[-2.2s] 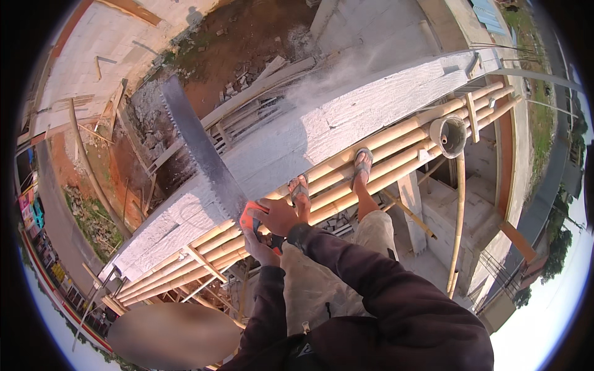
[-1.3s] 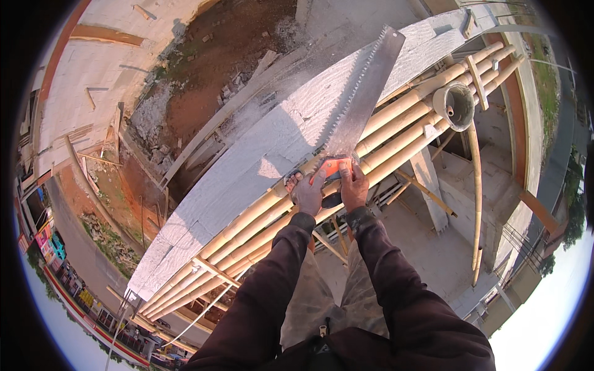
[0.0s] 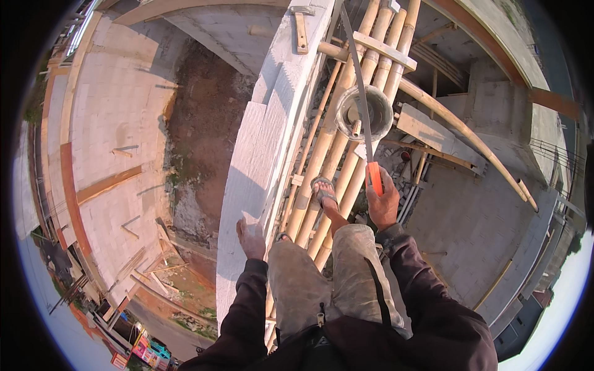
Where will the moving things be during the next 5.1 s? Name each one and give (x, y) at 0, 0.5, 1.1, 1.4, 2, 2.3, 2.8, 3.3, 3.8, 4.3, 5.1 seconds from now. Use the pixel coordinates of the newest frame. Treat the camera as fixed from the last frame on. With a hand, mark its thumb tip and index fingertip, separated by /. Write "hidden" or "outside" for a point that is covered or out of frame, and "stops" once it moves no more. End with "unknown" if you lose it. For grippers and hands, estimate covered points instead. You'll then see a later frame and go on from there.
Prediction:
hand saw with orange handle: (364, 111) (418, 208) (408, 188) (405, 191) (403, 203) (400, 204) (404, 199) (403, 189) (395, 186) (393, 188) (379, 222)
hatchet with wooden handle: (301, 26) (301, 26) (301, 26) (297, 28) (242, 67) (241, 89) (247, 85) (216, 21) (325, 141) (395, 209) (355, 270)
left hand: (260, 227)/(244, 217) (279, 147)/(262, 129) (291, 47)/(278, 43) (301, 38)/(281, 32) (234, 84)/(222, 81) (230, 103)/(227, 94) (237, 99)/(239, 91) (214, 34)/(207, 35) (316, 162)/(310, 162) (385, 223)/(378, 221) (336, 122)/(340, 127)
right hand: (373, 190)/(380, 170) (413, 235)/(411, 232) (403, 225)/(402, 222) (400, 222)/(400, 220) (397, 228)/(396, 225) (398, 230)/(397, 229) (400, 231)/(399, 228) (397, 225)/(397, 221) (390, 211)/(384, 209) (381, 225)/(376, 224) (343, 285)/(344, 286)

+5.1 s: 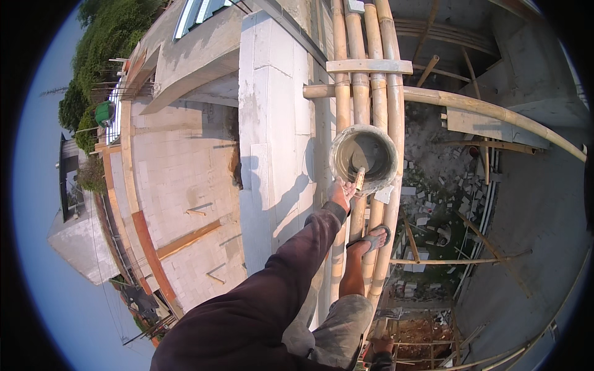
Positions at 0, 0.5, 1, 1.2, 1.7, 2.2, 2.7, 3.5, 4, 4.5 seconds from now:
hand saw with orange handle: (403, 279) (404, 292) hidden hidden hidden (379, 61) (289, 178) (198, 313) (231, 353) outside
hatchet with wooden handle: (381, 326) (414, 327) (444, 321) (460, 298) (467, 172) (365, 48) (270, 160) (177, 310) (210, 352) outside
mortar bucket with trowel inside: (363, 159) (299, 190) (147, 259) (151, 274) (168, 307) (282, 347) (422, 319) (431, 316) (450, 285) (436, 286)
left hand: (339, 176)/(345, 180) (271, 166)/(270, 177) (149, 244)/(153, 257) (153, 260)/(155, 273) (179, 321)/(183, 329) (286, 369)/outside (424, 351)/(426, 345) (448, 326)/(449, 322) (460, 302)/(466, 293) (455, 305)/(463, 286)
right hand: (370, 339)/(373, 340) (402, 342)/(405, 340) (436, 337)/(441, 336) (451, 323)/(458, 318) (488, 204)/(494, 201) (406, 35)/(405, 34) (291, 0)/(292, 4) (165, 293)/(168, 287) (206, 342)/(208, 339) outside

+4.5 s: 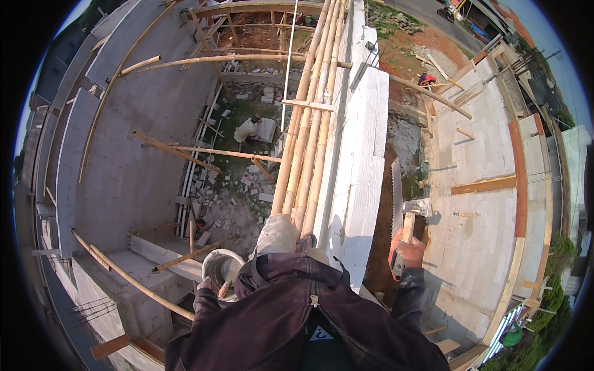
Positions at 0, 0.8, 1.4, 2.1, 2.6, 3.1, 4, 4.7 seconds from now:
hand saw with orange handle: (397, 211) (384, 113) (338, 97) (337, 82) (336, 73) (348, 45) (354, 20) (356, 11)
hatchet with wooden handle: (409, 225) (395, 134) (357, 102) (351, 102) (349, 79) (360, 53) (362, 26) (363, 15)
mortar bucket with trowel inside: (225, 274) (230, 201) (262, 211) (274, 216) (255, 173) (266, 106) (270, 56) (279, 42)
left hand: (207, 275)/(207, 280) (225, 209)/(218, 213) (259, 224)/(251, 228) (266, 224)/(272, 228) (247, 176)/(251, 183) (252, 107)/(253, 114) (265, 60)/(262, 57) (278, 41)/(272, 45)
right hand: (400, 244)/(398, 240) (390, 147)/(389, 142) (367, 111)/(365, 111) (359, 111)/(361, 111) (354, 85)/(357, 88) (362, 59)/(364, 62) (363, 29)/(364, 31) (363, 16)/(365, 19)

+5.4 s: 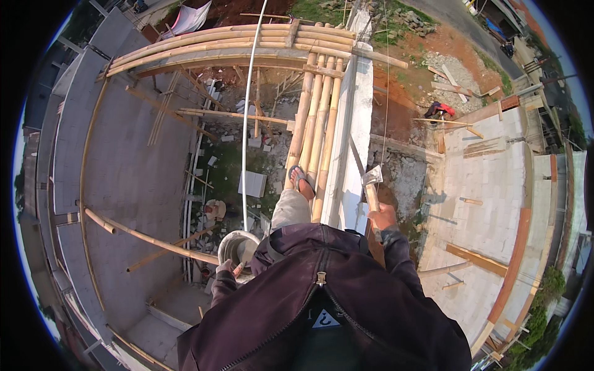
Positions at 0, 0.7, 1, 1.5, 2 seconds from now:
hand saw with orange handle: (360, 167) (344, 59) (335, 38) (346, 30) (328, 27)
hatchet with wooden handle: (372, 194) (363, 78) (354, 52) (350, 36) (334, 41)
mortar bucket with trowel inside: (240, 255) (240, 174) (255, 168) (268, 140) (273, 101)
left hand: (237, 268)/(229, 264) (236, 184)/(233, 188) (248, 173)/(245, 179) (257, 147)/(260, 151) (269, 106)/(273, 110)
right hand: (369, 214)/(369, 210) (367, 92)/(366, 89) (362, 60)/(360, 57) (359, 43)/(361, 42) (342, 44)/(342, 41)

